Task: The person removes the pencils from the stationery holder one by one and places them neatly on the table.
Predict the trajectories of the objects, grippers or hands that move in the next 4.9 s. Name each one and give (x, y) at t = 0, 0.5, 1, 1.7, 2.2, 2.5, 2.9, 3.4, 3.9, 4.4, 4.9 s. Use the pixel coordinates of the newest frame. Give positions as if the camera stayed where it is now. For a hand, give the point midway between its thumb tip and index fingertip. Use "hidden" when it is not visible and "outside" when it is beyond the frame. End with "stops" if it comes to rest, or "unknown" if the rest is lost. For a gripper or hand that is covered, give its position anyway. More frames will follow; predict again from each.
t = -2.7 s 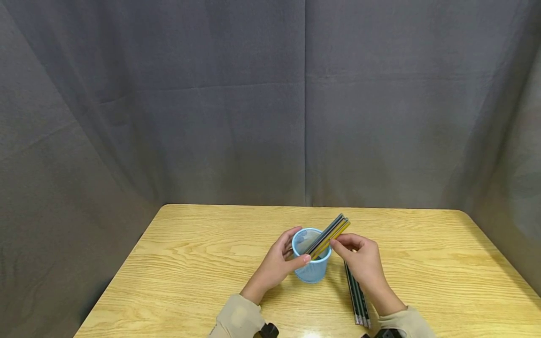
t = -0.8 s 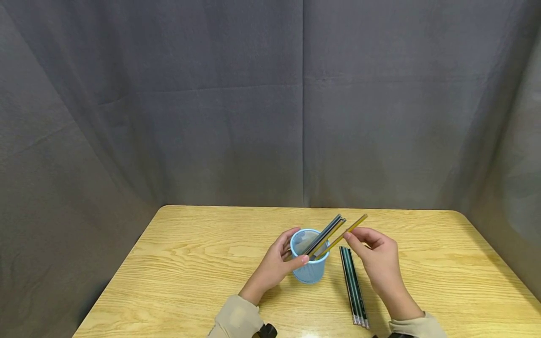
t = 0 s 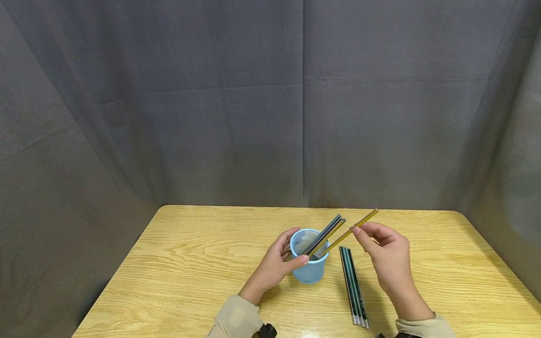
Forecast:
yellow pencil: (351, 231) (356, 227) (361, 232) (367, 239) (370, 247) (369, 252) (369, 256) (368, 261) (367, 266) (367, 271) (365, 275)
right hand: (351, 225) (356, 223) (361, 222) (364, 226) (365, 230) (365, 232) (363, 235) (361, 239) (360, 242) (359, 246) (358, 251)

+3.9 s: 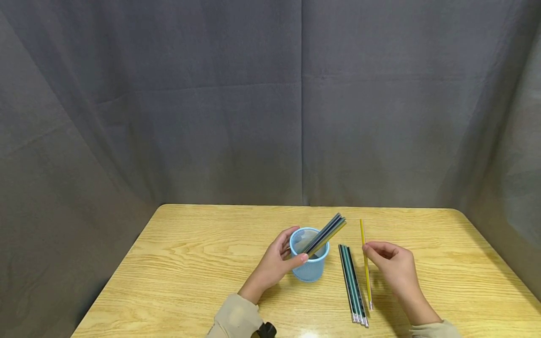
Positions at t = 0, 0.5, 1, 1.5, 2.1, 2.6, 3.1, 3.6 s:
yellow pencil: (366, 264) (366, 269) (365, 273) (365, 278) (363, 282) stops
right hand: (359, 240) (358, 245) (358, 249) (357, 254) (355, 258) stops

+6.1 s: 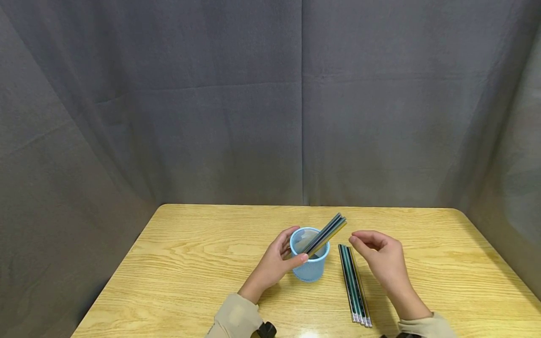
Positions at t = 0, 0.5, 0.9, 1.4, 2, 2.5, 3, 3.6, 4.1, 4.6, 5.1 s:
yellow pencil: (325, 241) (325, 241) (325, 241) (325, 241) (325, 241) (325, 241) (326, 241) (331, 238) (335, 236) (339, 234) (344, 231)
right hand: (348, 232) (342, 233) (337, 234) (332, 235) (328, 236) (325, 237) (327, 235) (333, 231) (338, 228) (342, 227) (346, 224)

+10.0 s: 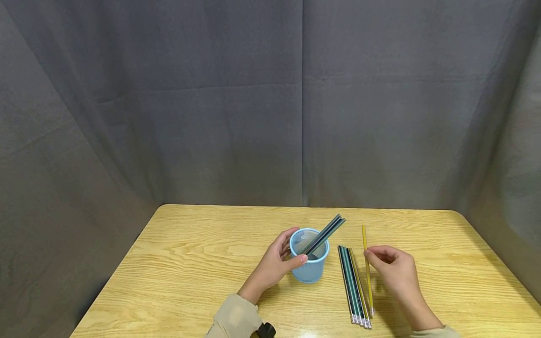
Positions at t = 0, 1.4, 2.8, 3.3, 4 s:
yellow pencil: (368, 269) (365, 283) stops
right hand: (361, 246) (357, 259) stops

